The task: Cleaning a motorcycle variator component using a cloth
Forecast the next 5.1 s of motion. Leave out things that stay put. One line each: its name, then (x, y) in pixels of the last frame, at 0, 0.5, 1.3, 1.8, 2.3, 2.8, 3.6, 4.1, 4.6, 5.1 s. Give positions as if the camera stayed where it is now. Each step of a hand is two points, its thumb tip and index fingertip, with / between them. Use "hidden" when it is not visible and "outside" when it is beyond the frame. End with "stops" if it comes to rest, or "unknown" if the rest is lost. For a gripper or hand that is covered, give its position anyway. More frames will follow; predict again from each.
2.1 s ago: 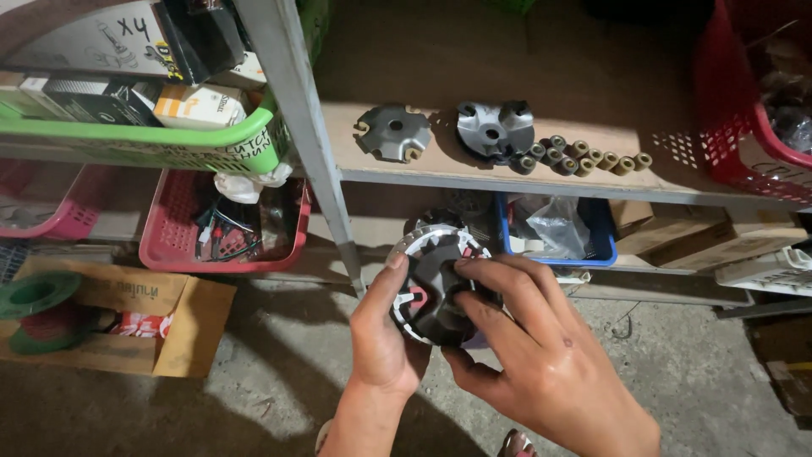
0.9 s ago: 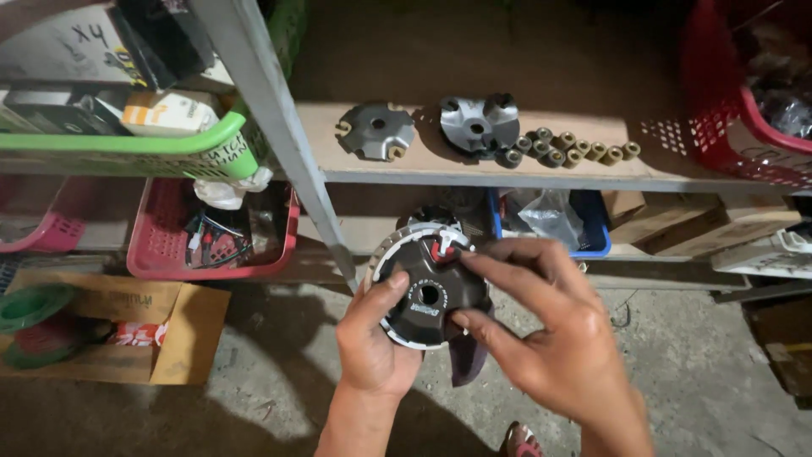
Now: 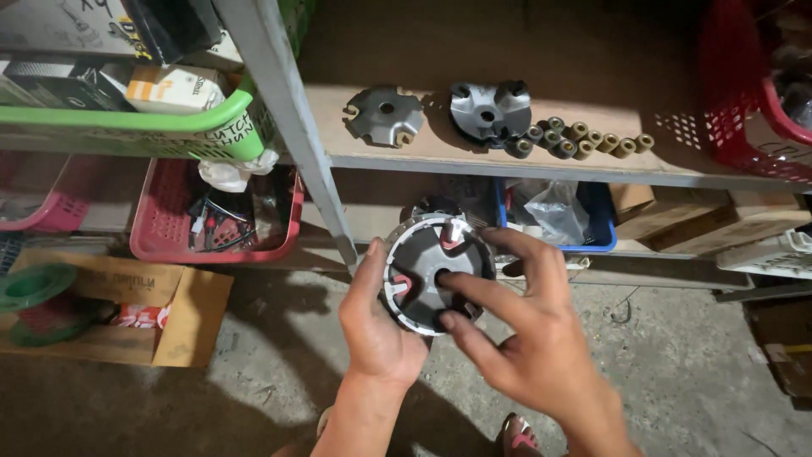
silver variator pulley: (435, 272) (446, 270) (442, 275) (425, 269) (430, 268) (436, 271) (478, 298) (389, 263) (427, 266) (430, 266)
black ramp plate with red sliders: (441, 277) (451, 277) (446, 283) (431, 280) (434, 280) (441, 283) (466, 292) (481, 298) (486, 291) (491, 291)
left hand: (374, 251)/(417, 232) (403, 255)/(432, 234) (403, 252)/(430, 242) (381, 253)/(401, 239) (397, 258)/(426, 230) (409, 262)/(430, 240) (505, 323)/(491, 280) (345, 259)/(368, 215) (369, 254)/(424, 222) (398, 252)/(421, 230)
right hand: (448, 322)/(446, 283) (451, 317)/(454, 276) (442, 320)/(452, 290) (437, 314)/(458, 282) (440, 319)/(449, 283) (434, 315)/(456, 291) (525, 262)/(489, 253) (511, 269)/(474, 237) (458, 277)/(466, 232) (463, 280)/(476, 231)

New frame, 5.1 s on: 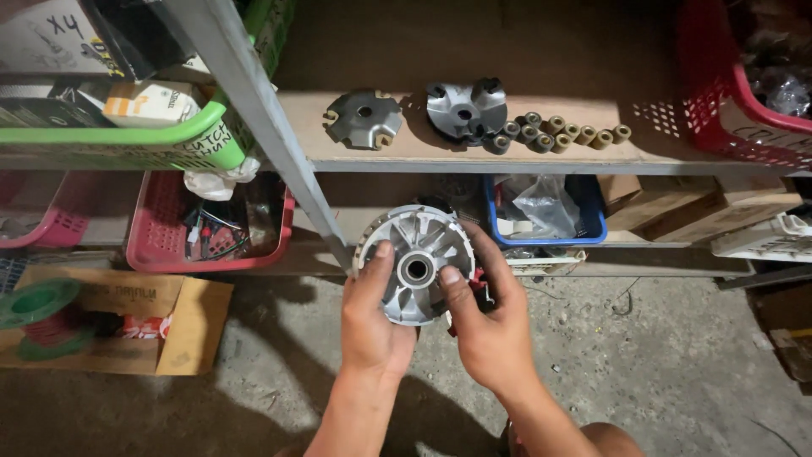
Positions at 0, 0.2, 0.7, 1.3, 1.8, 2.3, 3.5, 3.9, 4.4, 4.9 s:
silver variator pulley: (415, 265) (401, 262) (370, 260) (376, 257) (356, 256) (369, 261) (455, 298) (463, 298) (467, 299) (448, 292)
black ramp plate with red sliders: (477, 287) (472, 277) (508, 148) (459, 104) stops
purple cloth: hidden hidden hidden (449, 287) (449, 282) (425, 307) (425, 243) (434, 245) (438, 296) (442, 347)
left hand: (383, 252)/(406, 231) (368, 253)/(395, 227) (330, 251)/(354, 226) (335, 247)/(363, 221) (305, 245)/(333, 218) (326, 244)/(352, 218) (411, 254)/(435, 279) (433, 256)/(440, 282) (432, 250)/(439, 286) (411, 239)/(420, 251)
right hand: (448, 277)/(460, 228) (470, 262)/(467, 221) (532, 114)/(532, 106) (469, 75)/(479, 70) (454, 85)/(445, 71) (487, 156)/(479, 184) (519, 268)/(481, 268) (516, 265)/(484, 295) (516, 264)/(481, 284) (435, 321)/(451, 258)

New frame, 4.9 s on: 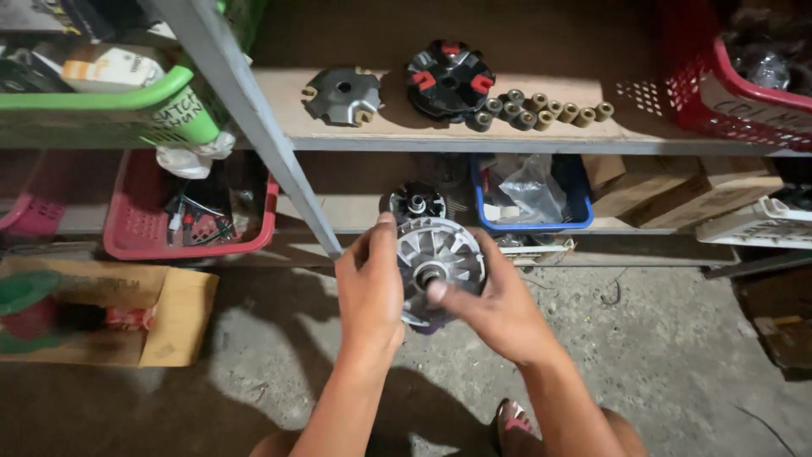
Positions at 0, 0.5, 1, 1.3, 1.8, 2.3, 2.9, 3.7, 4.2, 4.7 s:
silver variator pulley: (435, 270) (444, 267) (448, 266) (447, 265) (449, 255) (429, 248) (439, 250) (464, 251) (462, 251) (417, 229)
purple cloth: (429, 326) (392, 214) (392, 215) (400, 211) (427, 262) (453, 309) (495, 233) (533, 250) (531, 252) (500, 272)
left hand: (397, 216)/(407, 230) (411, 231)/(427, 243) (423, 239)/(434, 240) (426, 237)/(445, 219) (424, 239)/(444, 222) (383, 223)/(422, 203) (430, 263)/(425, 208) (452, 269)/(452, 216) (451, 270)/(454, 221) (368, 231)/(387, 201)
right hand: (421, 300)/(438, 236) (425, 300)/(441, 242) (426, 287)/(445, 241) (440, 279)/(458, 237) (479, 259)/(480, 215) (479, 263)/(470, 252) (507, 250)/(500, 229) (489, 267)/(494, 219) (486, 266)/(486, 227) (557, 221)/(516, 217)

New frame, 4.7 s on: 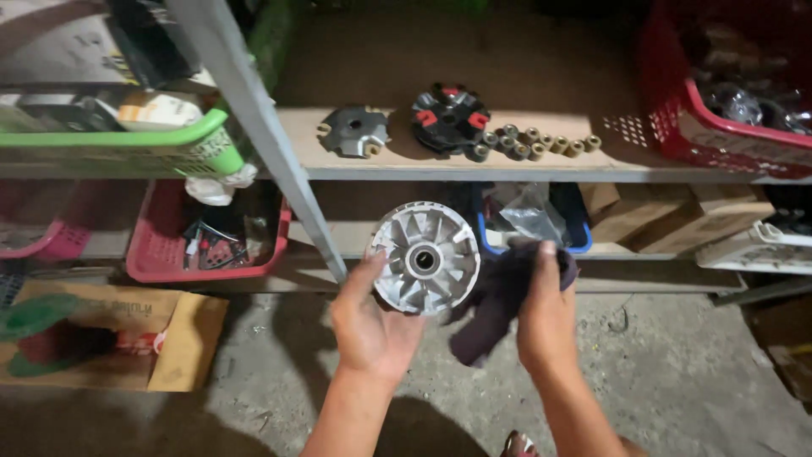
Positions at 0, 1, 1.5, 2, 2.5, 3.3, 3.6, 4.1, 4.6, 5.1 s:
silver variator pulley: (424, 259) (399, 260) (413, 263) (443, 377) (418, 411) outside outside outside outside outside
purple cloth: (501, 298) (452, 293) (448, 322) (475, 415) outside outside outside outside outside outside
left hand: (379, 261)/(396, 234) (359, 260)/(392, 232) (377, 273)/(406, 226) (407, 390)/(434, 326) (348, 444)/(369, 409) outside outside outside outside outside
right hand: (552, 251)/(515, 247) (432, 330)/(425, 294) (434, 345)/(436, 349) (458, 456)/outside outside outside outside outside outside outside

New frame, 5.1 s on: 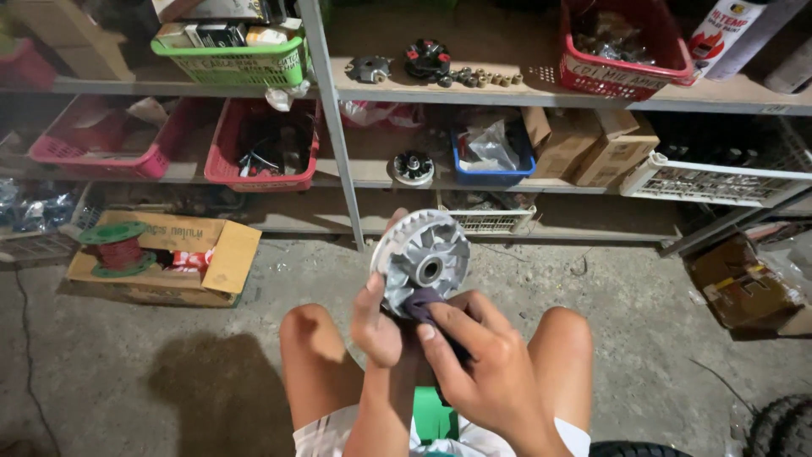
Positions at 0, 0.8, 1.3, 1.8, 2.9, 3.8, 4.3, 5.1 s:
silver variator pulley: (421, 264) (423, 241) (430, 250) (432, 257) (443, 261) (430, 245) (427, 254) (439, 258)
purple cloth: (428, 311) (507, 304) (473, 283) (466, 294) (449, 273) (462, 300) (477, 286) (504, 254)
left hand: (376, 281)/(400, 215) (365, 233)/(407, 196) (379, 243)/(419, 209) (397, 249)/(429, 212) (395, 250)/(443, 214) (381, 253)/(402, 202) (412, 257)/(401, 231) (367, 259)/(406, 200)
right hand: (426, 335)/(420, 315) (533, 282)/(534, 240) (470, 293)/(483, 266) (461, 305)/(472, 291) (442, 318)/(440, 308) (459, 324)/(453, 299) (460, 301)/(478, 254) (494, 258)/(508, 230)

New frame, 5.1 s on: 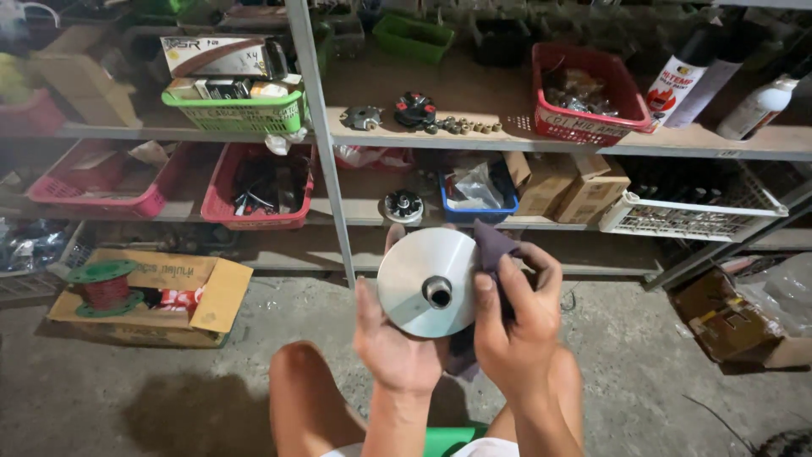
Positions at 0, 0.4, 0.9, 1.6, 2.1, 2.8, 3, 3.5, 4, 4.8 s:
silver variator pulley: (430, 283) (431, 289) (433, 291) (416, 252) (428, 246) (429, 243) (431, 241) (433, 241) (433, 238) (421, 242)
purple cloth: (488, 279) (479, 278) (473, 292) (445, 272) (451, 278) (449, 267) (452, 262) (451, 260) (449, 255) (443, 262)
left hand: (365, 284)/(401, 231) (366, 295)/(405, 227) (379, 286)/(409, 240) (375, 239)/(398, 230) (430, 236)/(414, 210) (434, 245)/(419, 215) (434, 251)/(419, 220) (433, 247)/(422, 223) (431, 250)/(420, 223) (415, 242)/(417, 235)
right hand: (480, 283)/(492, 258) (471, 298)/(477, 276) (471, 318)/(465, 290) (450, 270)/(463, 242) (457, 271)/(450, 276) (443, 270)/(456, 242) (447, 270)/(455, 234) (446, 266)/(453, 235) (444, 256)/(453, 227) (445, 265)/(449, 226)

